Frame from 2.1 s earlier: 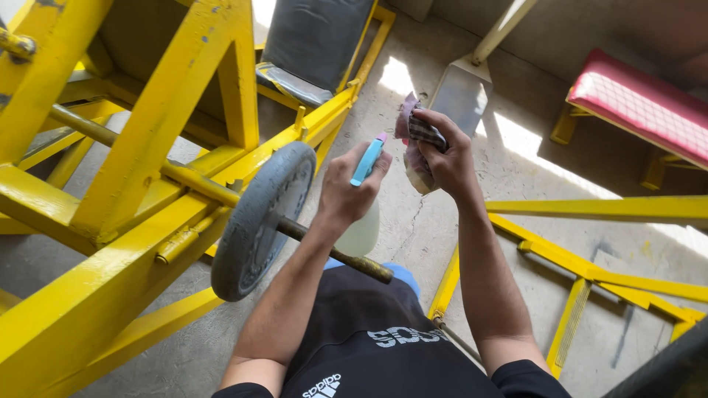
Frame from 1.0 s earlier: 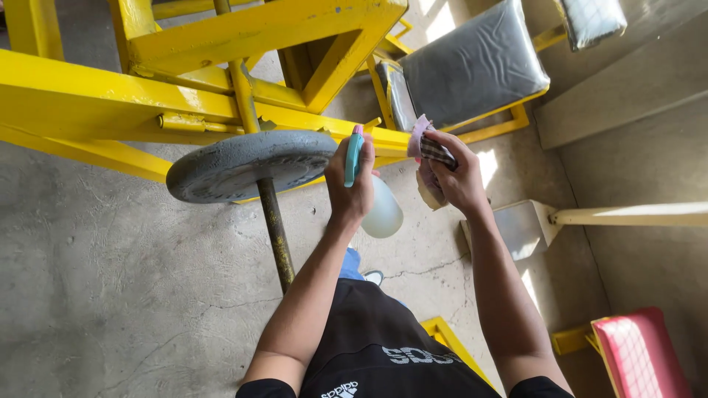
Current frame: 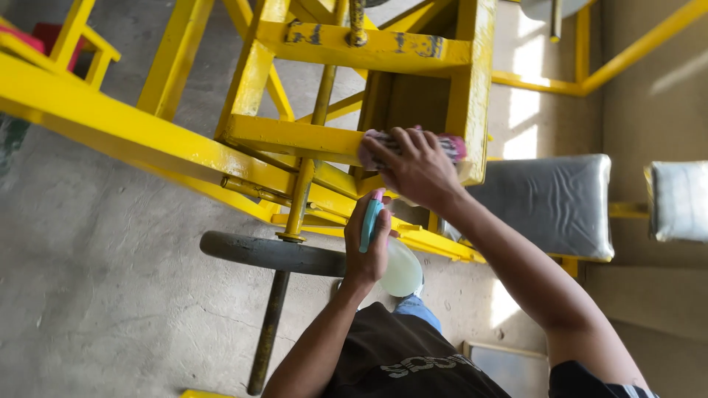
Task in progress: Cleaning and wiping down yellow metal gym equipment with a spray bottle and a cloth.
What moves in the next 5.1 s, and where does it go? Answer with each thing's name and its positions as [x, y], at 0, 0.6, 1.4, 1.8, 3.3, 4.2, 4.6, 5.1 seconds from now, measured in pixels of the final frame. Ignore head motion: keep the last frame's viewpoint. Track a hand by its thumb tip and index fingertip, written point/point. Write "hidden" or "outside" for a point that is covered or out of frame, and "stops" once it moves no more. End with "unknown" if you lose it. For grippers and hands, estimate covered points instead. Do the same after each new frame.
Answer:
translucent spray bottle with blue trigger: [392, 256] [430, 227] [400, 231] [398, 247] [416, 247] [454, 246] [446, 262] [436, 267]
pink checkered cloth: [412, 149] [465, 147] [404, 142] [461, 163] [438, 184] [463, 200] [401, 201] [446, 206]
left hand: [385, 209]/[383, 190] [403, 190]/[383, 176] [377, 195]/[363, 182] [388, 203]/[381, 192] [399, 205]/[397, 200] [431, 210]/[416, 201] [421, 223]/[416, 223] [413, 231]/[398, 225]
right hand: [380, 172]/[368, 136] [449, 171]/[429, 144] [392, 168]/[364, 141] [440, 189]/[416, 177] [414, 205]/[399, 188] [471, 180]/[444, 185] [411, 190]/[397, 187] [449, 183]/[427, 185]

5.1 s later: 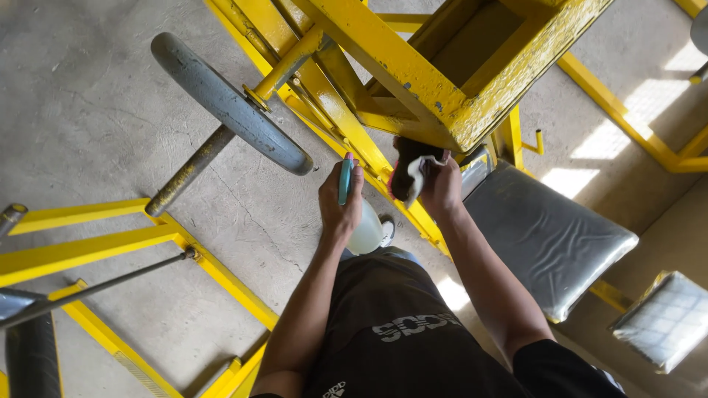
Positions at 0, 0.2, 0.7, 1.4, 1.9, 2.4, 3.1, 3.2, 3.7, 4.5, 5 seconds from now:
translucent spray bottle with blue trigger: [358, 216] [349, 217] [326, 227] [320, 230] [321, 236] [329, 233] [342, 235] [348, 234] [361, 248] [347, 259] [338, 270]
pink checkered cloth: [414, 169] [384, 167] [357, 149] [382, 161] [378, 179] [390, 179] [394, 183] [394, 186] [354, 167] [348, 146] [368, 154]
left hand: [356, 168]/[353, 156] [351, 169]/[356, 168] [336, 189]/[337, 181] [331, 194]/[335, 187] [331, 199]/[337, 200] [344, 202]/[347, 205] [346, 201]/[350, 212] [344, 198]/[346, 195] [350, 220]/[349, 216] [341, 233]/[344, 228] [335, 245]/[340, 240]
right hand: [431, 148]/[410, 136] [393, 164]/[387, 150] [348, 163]/[347, 140] [375, 165]/[378, 165] [375, 176]/[387, 169] [387, 174]/[393, 172] [398, 181]/[388, 173] [396, 186]/[389, 177] [358, 177]/[344, 173] [371, 156]/[341, 138] [375, 180]/[371, 165]

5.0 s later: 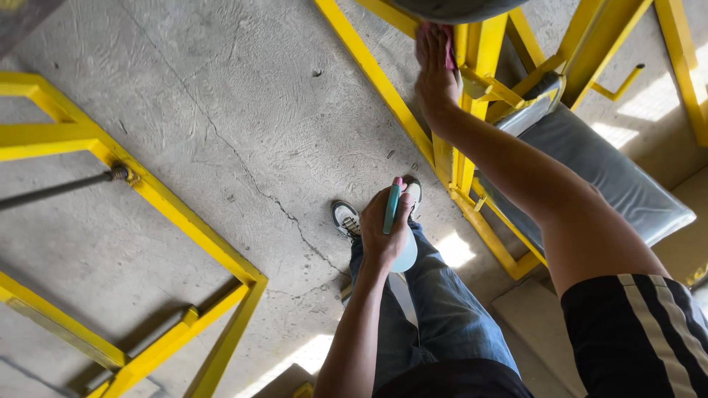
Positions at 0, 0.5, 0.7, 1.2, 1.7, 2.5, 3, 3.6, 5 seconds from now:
translucent spray bottle with blue trigger: [399, 234] [421, 220] [440, 224] [449, 233] [449, 232] [441, 229] [432, 225] [448, 230] [479, 231]
pink checkered cloth: [440, 46] [462, 142] [488, 129] [471, 155] [470, 119] [447, 127] [454, 146] [454, 146] [483, 198]
left hand: [404, 193]/[401, 185] [432, 180]/[428, 183] [451, 184]/[446, 182] [454, 201]/[448, 200] [454, 201]/[448, 200] [443, 199]/[438, 193] [437, 204]/[433, 199] [455, 202]/[451, 200] [495, 209]/[485, 212]
right hand: [441, 94]/[438, 68] [457, 157]/[447, 138] [491, 140]/[494, 124] [452, 167]/[478, 144] [448, 134]/[472, 109] [444, 149]/[431, 143] [458, 169]/[454, 155] [465, 162]/[454, 158] [478, 212]/[488, 195]

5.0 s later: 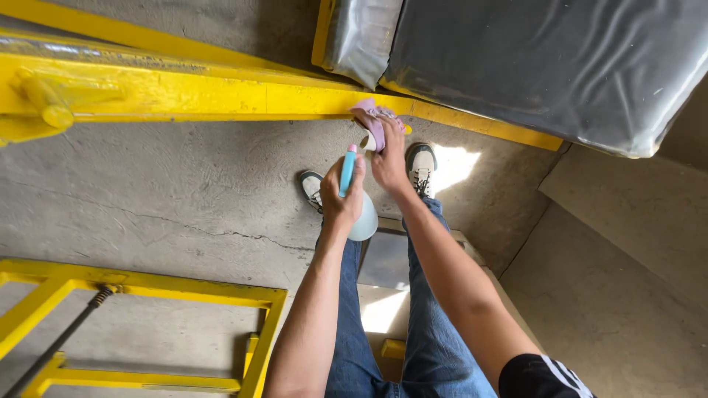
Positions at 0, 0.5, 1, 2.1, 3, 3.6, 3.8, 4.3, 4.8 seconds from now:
translucent spray bottle with blue trigger: [357, 202] [360, 156] [382, 117] [327, 7] outside outside [415, 29] [441, 109] [435, 135]
pink checkered cloth: [373, 125] [452, 114] [447, 35] outside outside [432, 28] [492, 39] [444, 30] outside
left hand: [359, 160]/[362, 162] [365, 92]/[364, 109] [387, 50]/[373, 53] outside outside outside outside [444, 48]/[426, 61] [432, 74]/[421, 86]
right hand: [378, 148]/[376, 116] [449, 120]/[452, 109] [441, 61]/[432, 31] [330, 5]/outside outside [416, 53]/[405, 15] [472, 61]/[460, 28] [417, 65]/[409, 40] [519, 6]/outside

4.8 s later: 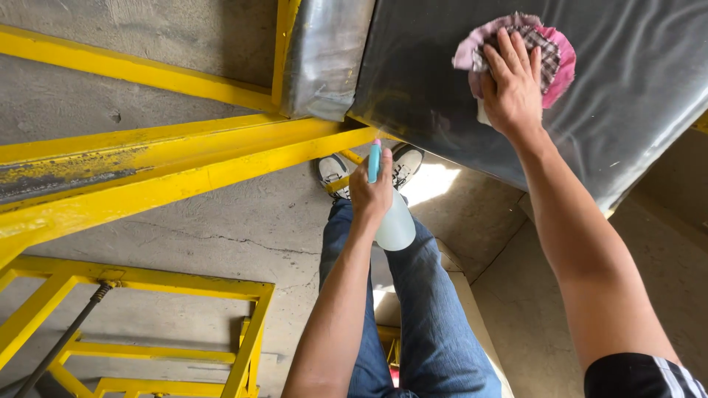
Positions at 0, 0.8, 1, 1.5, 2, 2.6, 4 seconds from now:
translucent spray bottle with blue trigger: [388, 207] [358, 213] [359, 212] [409, 245] [487, 258] [590, 288] outside
pink checkered cloth: [514, 61] [434, 55] [400, 81] [581, 110] [558, 160] [627, 207] outside
left hand: [385, 150]/[380, 150] [360, 161]/[362, 152] [366, 159]/[362, 150] [429, 192]/[421, 178] [506, 202]/[486, 186] [641, 234]/[611, 215] outside
right hand: [483, 74]/[484, 46] [405, 71]/[404, 44] [375, 120]/[360, 90] [528, 109]/[548, 78] [518, 184]/[528, 148] [600, 213]/[633, 190] outside

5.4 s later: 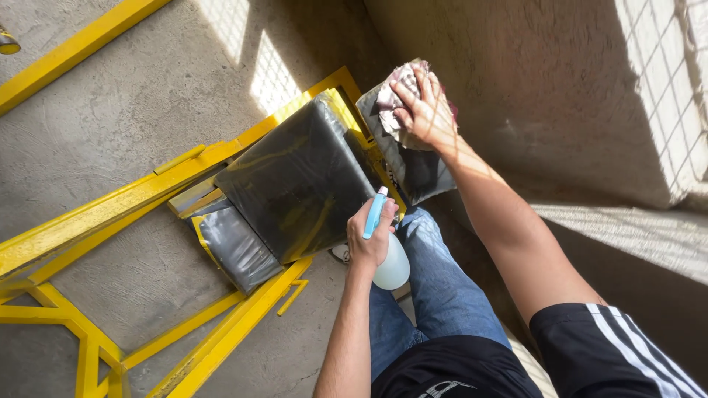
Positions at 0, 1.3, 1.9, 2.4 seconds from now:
translucent spray bottle with blue trigger: [386, 248] [388, 229] [407, 226] [381, 237]
pink checkered cloth: [409, 102] [405, 154] [415, 106] [420, 113]
left hand: [390, 199]/[394, 204] [376, 180]/[384, 181] [402, 173]/[408, 178] [371, 190]/[379, 189]
right hand: [395, 112]/[392, 81] [390, 179]/[372, 160] [406, 117]/[422, 81] [392, 142]/[430, 86]

